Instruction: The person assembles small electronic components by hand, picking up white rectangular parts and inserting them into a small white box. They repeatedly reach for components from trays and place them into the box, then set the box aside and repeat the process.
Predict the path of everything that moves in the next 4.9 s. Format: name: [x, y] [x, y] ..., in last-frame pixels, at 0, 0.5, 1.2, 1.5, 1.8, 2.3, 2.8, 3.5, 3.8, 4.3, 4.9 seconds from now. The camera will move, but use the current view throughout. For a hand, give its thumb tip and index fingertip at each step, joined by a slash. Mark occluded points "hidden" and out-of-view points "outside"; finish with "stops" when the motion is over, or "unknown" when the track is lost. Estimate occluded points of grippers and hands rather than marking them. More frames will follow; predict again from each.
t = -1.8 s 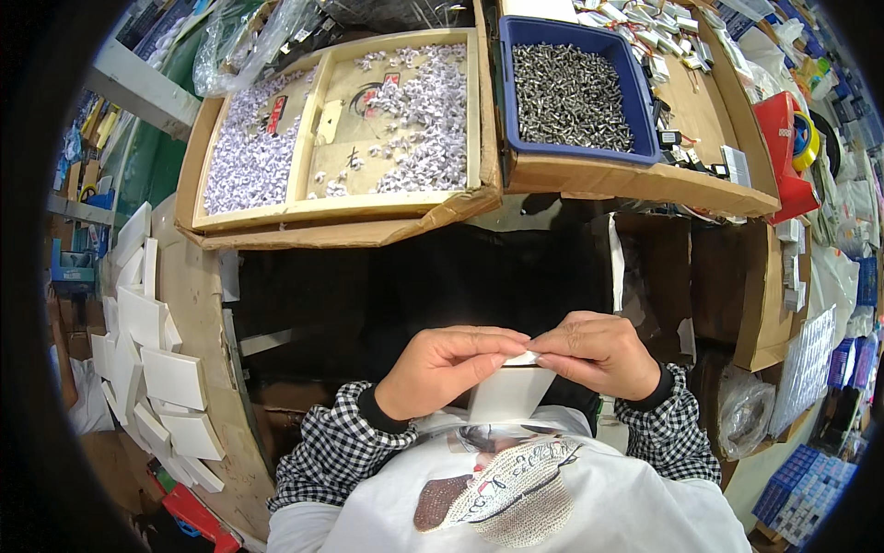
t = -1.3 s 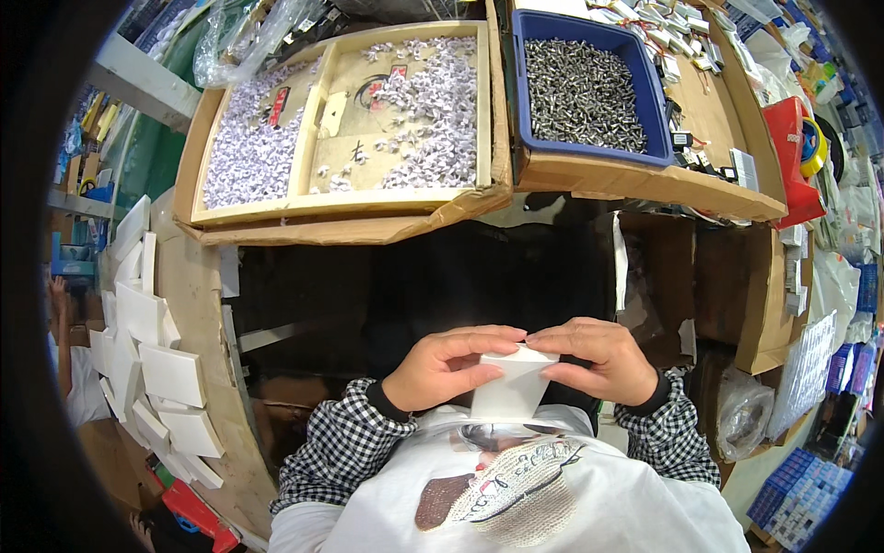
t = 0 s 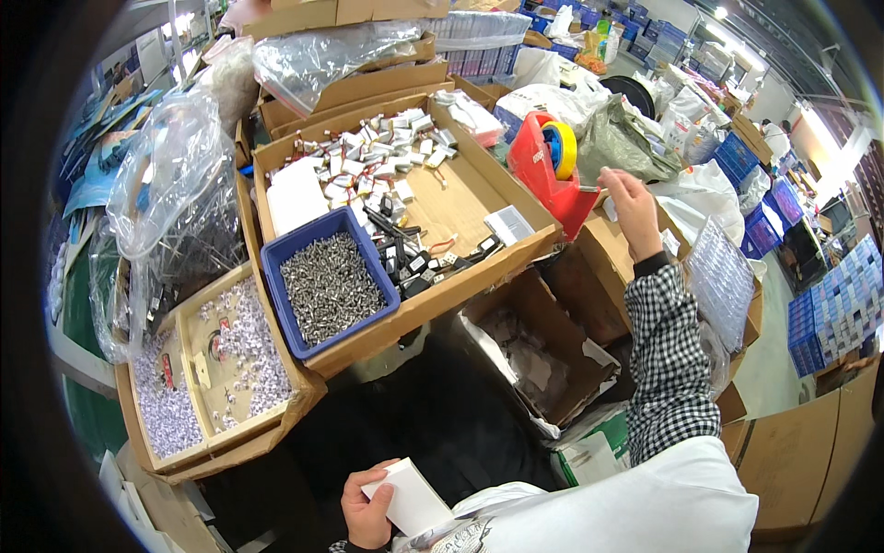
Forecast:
small white cardboard box: [409, 499] [406, 497] [403, 497] [401, 496] [400, 497] [403, 494] [403, 495] [406, 496] [405, 494] [403, 493] [421, 486]
strip of clear tape: hidden hidden hidden hidden hidden [582, 180] [585, 159] [587, 194] [587, 202] [575, 202] [413, 485]
right hand: [605, 172]/[600, 179] [593, 175]/[582, 173] [611, 189]/[603, 193] [608, 193]/[599, 198] [622, 167]/[609, 179] [592, 185]/[587, 205] [603, 150]/[602, 159] [607, 197]/[600, 202] [599, 207]/[590, 211] [583, 209]/[574, 214] [418, 478]/[413, 491]

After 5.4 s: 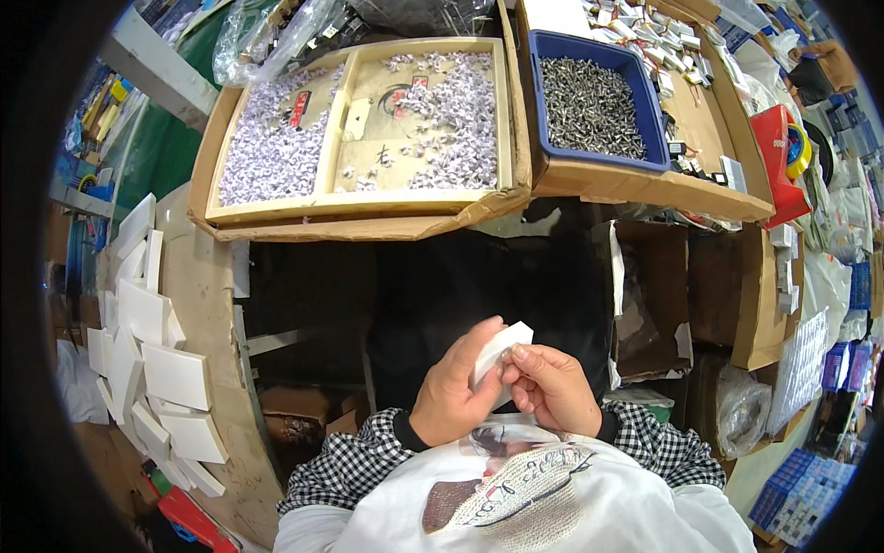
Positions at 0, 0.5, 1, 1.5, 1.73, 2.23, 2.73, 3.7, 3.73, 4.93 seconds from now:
small white cardboard box: [500, 357] [504, 363] [507, 344] [133, 242] [147, 216] [147, 216] [171, 179] [89, 351] [96, 353] hidden
white folding cardboard box: [558, 15] [558, 15] [558, 15] [558, 15] [558, 15] [558, 15] hidden hidden hidden [556, 41]
left hand: [500, 374]/[501, 325] [498, 359]/[502, 345] [488, 345]/[489, 322] [110, 304]/[83, 269] [107, 302]/[100, 274] [106, 315]/[101, 299] [165, 192]/[146, 182] [78, 355]/[77, 376] [83, 355]/[83, 376] [451, 291]/[468, 274]
right hand: [522, 347]/[502, 359] [508, 356]/[496, 374] [530, 337]/[533, 366] [495, 325]/[507, 354] [507, 331]/[517, 358] [597, 309]/[598, 329] [478, 320]/[484, 328] [470, 303]/[476, 303] [472, 305]/[478, 306] [585, 41]/[603, 50]

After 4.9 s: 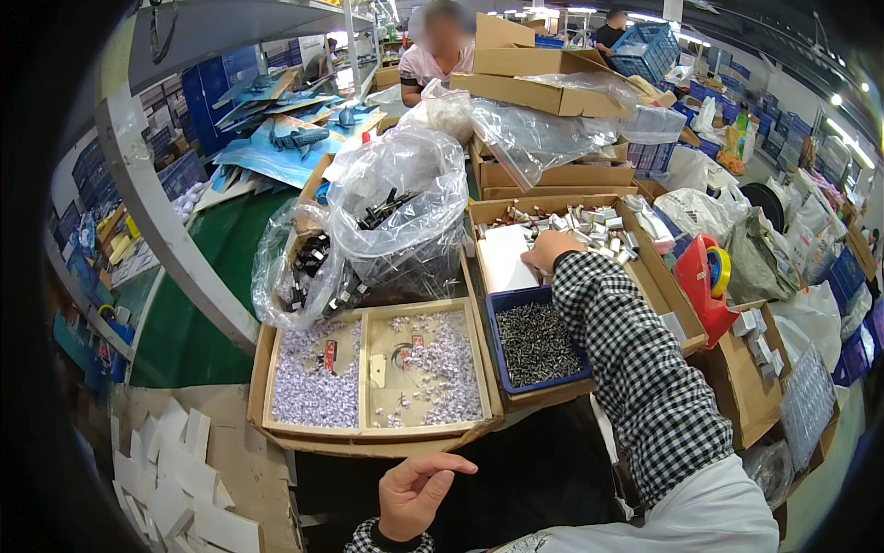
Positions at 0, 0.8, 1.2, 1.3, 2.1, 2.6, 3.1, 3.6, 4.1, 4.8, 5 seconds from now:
white folding cardboard box: [506, 257] [544, 216] [498, 495] [508, 509] [488, 478] [510, 479] [516, 504] [512, 508] [511, 510] [512, 495] [504, 485]
left hand: [452, 473]/[461, 462] [452, 476]/[457, 453] outside/[511, 437] outside/[516, 447] [513, 498]/[462, 462] [501, 487]/[483, 460] [502, 503]/[492, 478] [493, 493]/[491, 483] [491, 498]/[494, 483] [529, 505]/[493, 464] [531, 504]/[482, 454]
right hand: [526, 256]/[541, 257] [576, 204]/[567, 211] [520, 459]/[511, 461] [523, 470]/[513, 468] [522, 482]/[508, 449] [534, 473]/[530, 438] [536, 488]/[534, 474] [534, 480]/[525, 459] [535, 490]/[525, 478] [525, 479]/[513, 459] [515, 476]/[506, 458]

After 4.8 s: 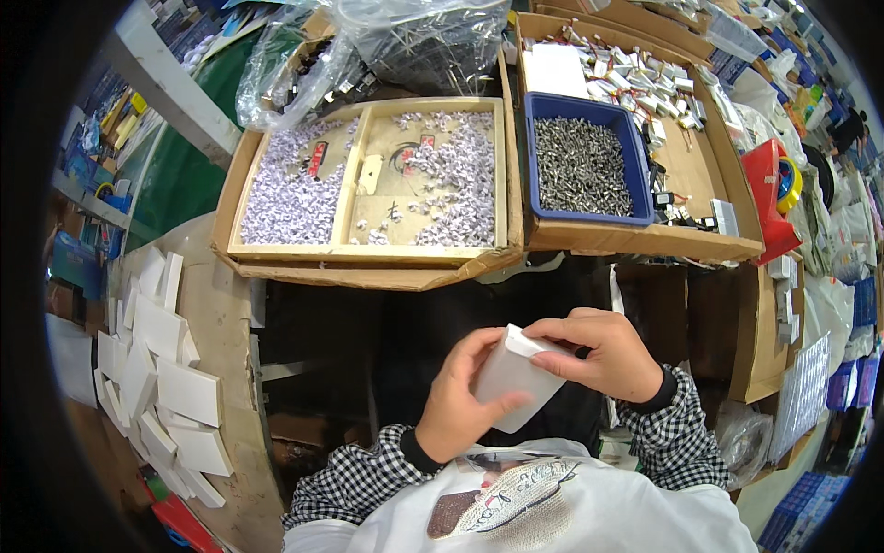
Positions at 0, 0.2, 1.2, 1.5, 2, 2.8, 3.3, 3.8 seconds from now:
white folding cardboard box: [519, 379] [513, 361] [508, 391] stops
strip of clear tape: hidden hidden hidden hidden hidden [783, 220] [797, 225] [780, 241]
left hand: [534, 396]/[502, 329] [535, 391]/[492, 312] [507, 388]/[495, 347] [498, 385]/[491, 352] [498, 387]/[497, 358] [486, 366]/[487, 341] [482, 369]/[483, 342] [486, 375]/[486, 345]
right hand: [538, 358]/[530, 328] [528, 352]/[522, 325] [527, 382]/[520, 346] [529, 378]/[527, 347] [536, 380]/[532, 361] [792, 229]/[785, 225] [808, 233]/[797, 240] [783, 250]/[775, 250]

